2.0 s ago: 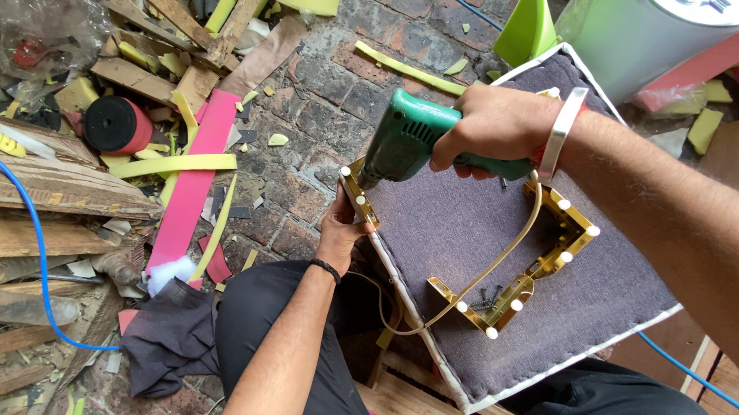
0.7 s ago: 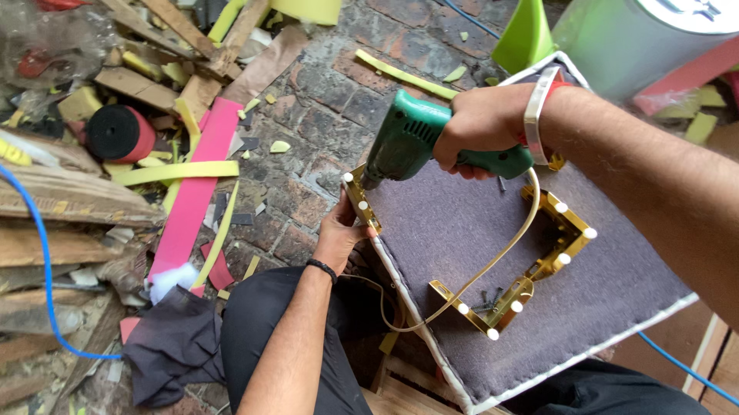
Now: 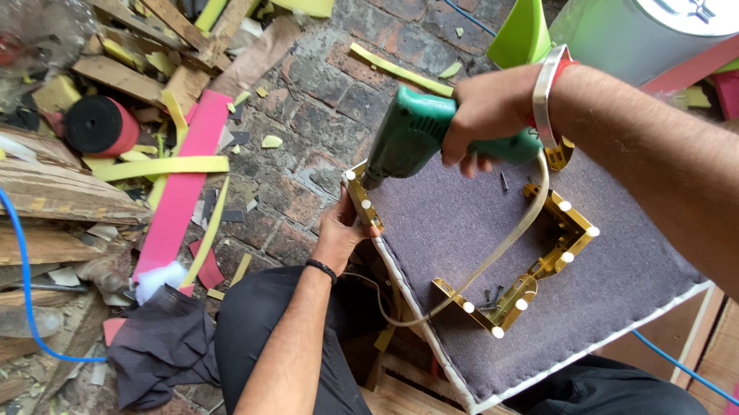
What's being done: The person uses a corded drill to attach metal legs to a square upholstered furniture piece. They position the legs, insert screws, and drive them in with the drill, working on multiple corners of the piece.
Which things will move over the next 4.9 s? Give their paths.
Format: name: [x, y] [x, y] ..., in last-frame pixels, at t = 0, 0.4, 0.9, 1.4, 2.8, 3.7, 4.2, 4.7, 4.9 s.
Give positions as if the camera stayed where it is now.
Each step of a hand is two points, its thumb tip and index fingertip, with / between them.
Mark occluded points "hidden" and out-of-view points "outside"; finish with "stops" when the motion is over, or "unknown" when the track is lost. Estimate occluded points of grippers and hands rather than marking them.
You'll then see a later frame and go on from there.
green corded drill: [418, 133] [409, 130] [482, 181] [724, 230] [666, 300] [671, 284] [620, 272] [597, 269] [602, 271]
square grey upholstered stool: [522, 233] [522, 233] [522, 233] [515, 234] [489, 197] [495, 213] [493, 223] stops
gold L-shaped metal leg: [485, 318] [485, 318] [485, 318] [485, 318] [485, 318] [485, 318] [423, 253] [404, 278] [407, 275]
left hand: [380, 223]/[366, 187] [371, 216]/[365, 194] [382, 213]/[365, 172] [396, 235]/[386, 225] [379, 198]/[348, 161] [398, 280]/[358, 228] [425, 263]/[414, 209] [390, 285]/[399, 273] [403, 285]/[403, 268]
right hand: [455, 163]/[466, 159] [450, 154]/[459, 144] [498, 219]/[481, 209] [695, 275]/[690, 226] [628, 325]/[628, 307] [629, 304]/[637, 279] [594, 307]/[592, 284] [579, 307]/[588, 284] [580, 306]/[587, 283]

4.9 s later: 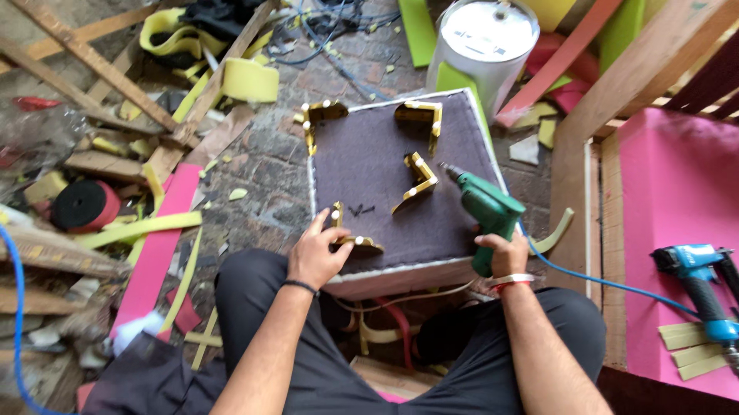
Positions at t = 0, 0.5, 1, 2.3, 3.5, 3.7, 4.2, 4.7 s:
green corded drill: [488, 207] [489, 207] [471, 213] [436, 245] [463, 256] [473, 259] [458, 279] [451, 288]
gold L-shaped metal leg: [349, 236] [346, 234] [346, 234] [346, 234] [336, 266] [340, 274] [339, 292] [337, 292]
black screw: hidden hidden hidden [350, 228] [358, 249] [368, 259] [364, 285] [360, 290]
left hand: [347, 246]/[346, 233] [350, 211]/[354, 204] [347, 207]/[350, 204] [339, 226]/[341, 222] [321, 256]/[311, 239] [326, 265]/[316, 246] [327, 282]/[312, 258] [325, 284]/[311, 261]
right hand: [483, 237]/[485, 221] [482, 238]/[482, 220] [469, 258]/[464, 228] [461, 287]/[442, 261] [493, 299]/[490, 287] [506, 302]/[510, 290] [494, 309]/[489, 289] [481, 310]/[469, 286]

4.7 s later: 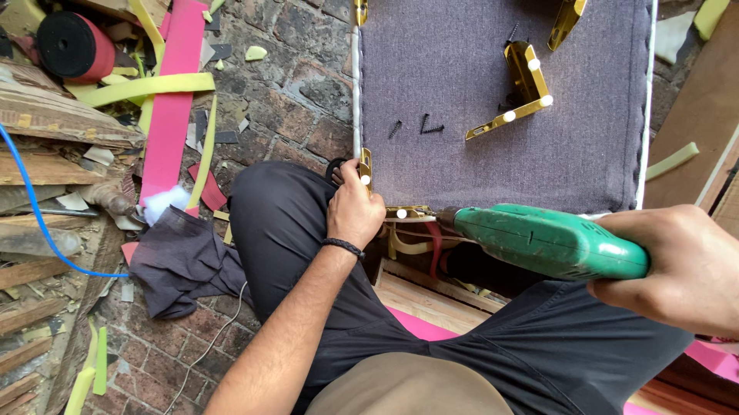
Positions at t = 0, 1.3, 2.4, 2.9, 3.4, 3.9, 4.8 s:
green corded drill: [545, 242] [509, 247] [476, 225] [484, 205] [496, 207] [525, 169] [493, 152]
gold L-shaped metal leg: [386, 205] [385, 215] [372, 220] stops
black screw: [395, 129] [395, 129] [395, 129] [395, 129] [395, 129] [384, 135] [365, 145]
left hand: [371, 193]/[355, 161] [367, 200]/[354, 171] [364, 191]/[350, 165] [378, 155]/[355, 146] [376, 142]/[365, 141] [408, 125]/[405, 111] [384, 135]/[389, 129]
right hand: [585, 284]/[572, 245] [558, 285]/[548, 250] [523, 251]/[510, 229] [523, 241]/[543, 223] [529, 249]/[554, 241] [546, 228]/[561, 214] [509, 216]/[521, 200]

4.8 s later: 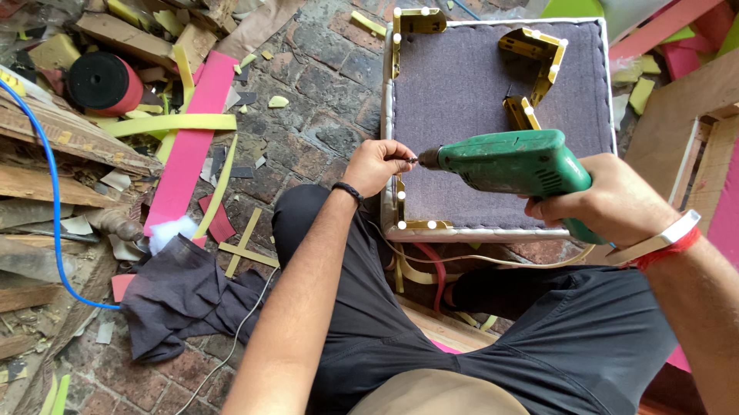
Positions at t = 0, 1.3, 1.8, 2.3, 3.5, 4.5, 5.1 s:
green corded drill: [515, 165] [477, 149] [448, 164] [440, 161] [498, 176] [516, 178] [483, 175]
black screw: [410, 160] [403, 179] hidden hidden hidden hidden hidden
black screw: hidden hidden hidden hidden hidden [419, 151] [400, 196]
left hand: [409, 163]/[413, 159] [389, 176]/[411, 159] [390, 166]/[400, 158] [381, 185]/[397, 199] [371, 173]/[392, 182] [399, 151]/[398, 146] [379, 188]/[387, 192]
right hand: [532, 211]/[537, 203] [510, 183]/[533, 177] [486, 190]/[496, 178] [485, 176]/[504, 168] [519, 213]/[514, 204] [529, 214]/[508, 196] [514, 209]/[511, 201]

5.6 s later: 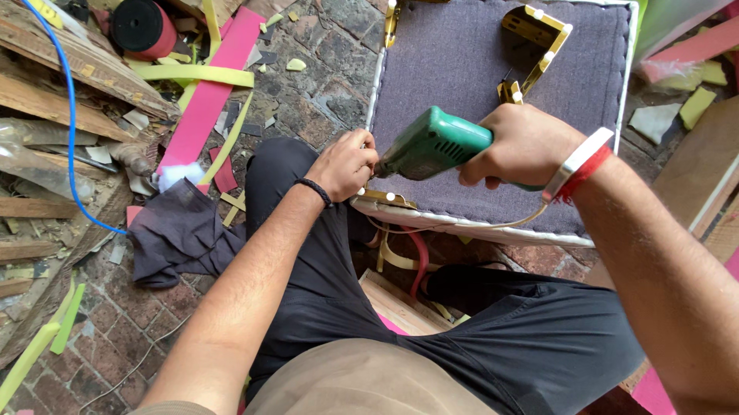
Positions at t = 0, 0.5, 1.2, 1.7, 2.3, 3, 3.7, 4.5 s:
green corded drill: [436, 145] [418, 149] [425, 182] [420, 186] [414, 190] [515, 213] [516, 191] [476, 168]
black screw: [427, 147] [427, 147] [427, 147] [427, 147] [428, 148] [428, 150] [400, 153] [379, 192]
left hand: [367, 165]/[368, 169] [356, 120]/[364, 112] [392, 118]/[383, 148] [390, 120]/[381, 146] [389, 121]/[377, 148] [432, 151]/[431, 140] [399, 155]/[402, 148] [385, 192]/[394, 203]
right hand: [467, 178]/[481, 170] [458, 175]/[478, 165] [465, 205]/[471, 192] [462, 207]/[457, 191] [456, 210]/[450, 195] [510, 260]/[504, 241] [528, 238]/[517, 221] [510, 200]/[530, 197]

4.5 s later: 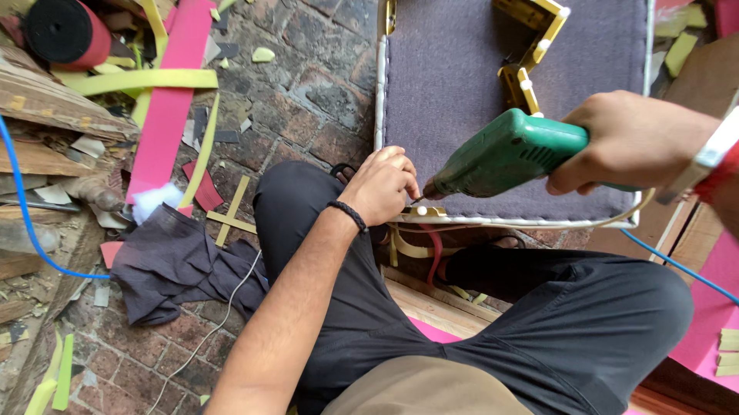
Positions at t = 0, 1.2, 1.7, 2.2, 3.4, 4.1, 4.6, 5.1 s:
green corded drill: [508, 154] [512, 199] [467, 171] [450, 177] [436, 187] [504, 185] [552, 111] [446, 67]
left hand: [399, 188]/[410, 198] [414, 195]/[419, 202] [450, 118]/[463, 127] [435, 147]/[450, 151] [425, 170]/[438, 168] [532, 171]/[512, 165] [455, 207]/[459, 186] [287, 48]/[274, 59]
right hand: [554, 188]/[573, 179] [553, 209]/[528, 187] [498, 190]/[518, 176] [483, 199]/[499, 202] [471, 213]/[483, 212] [508, 223]/[500, 219] [552, 168]/[518, 147] [415, 66]/[412, 51]

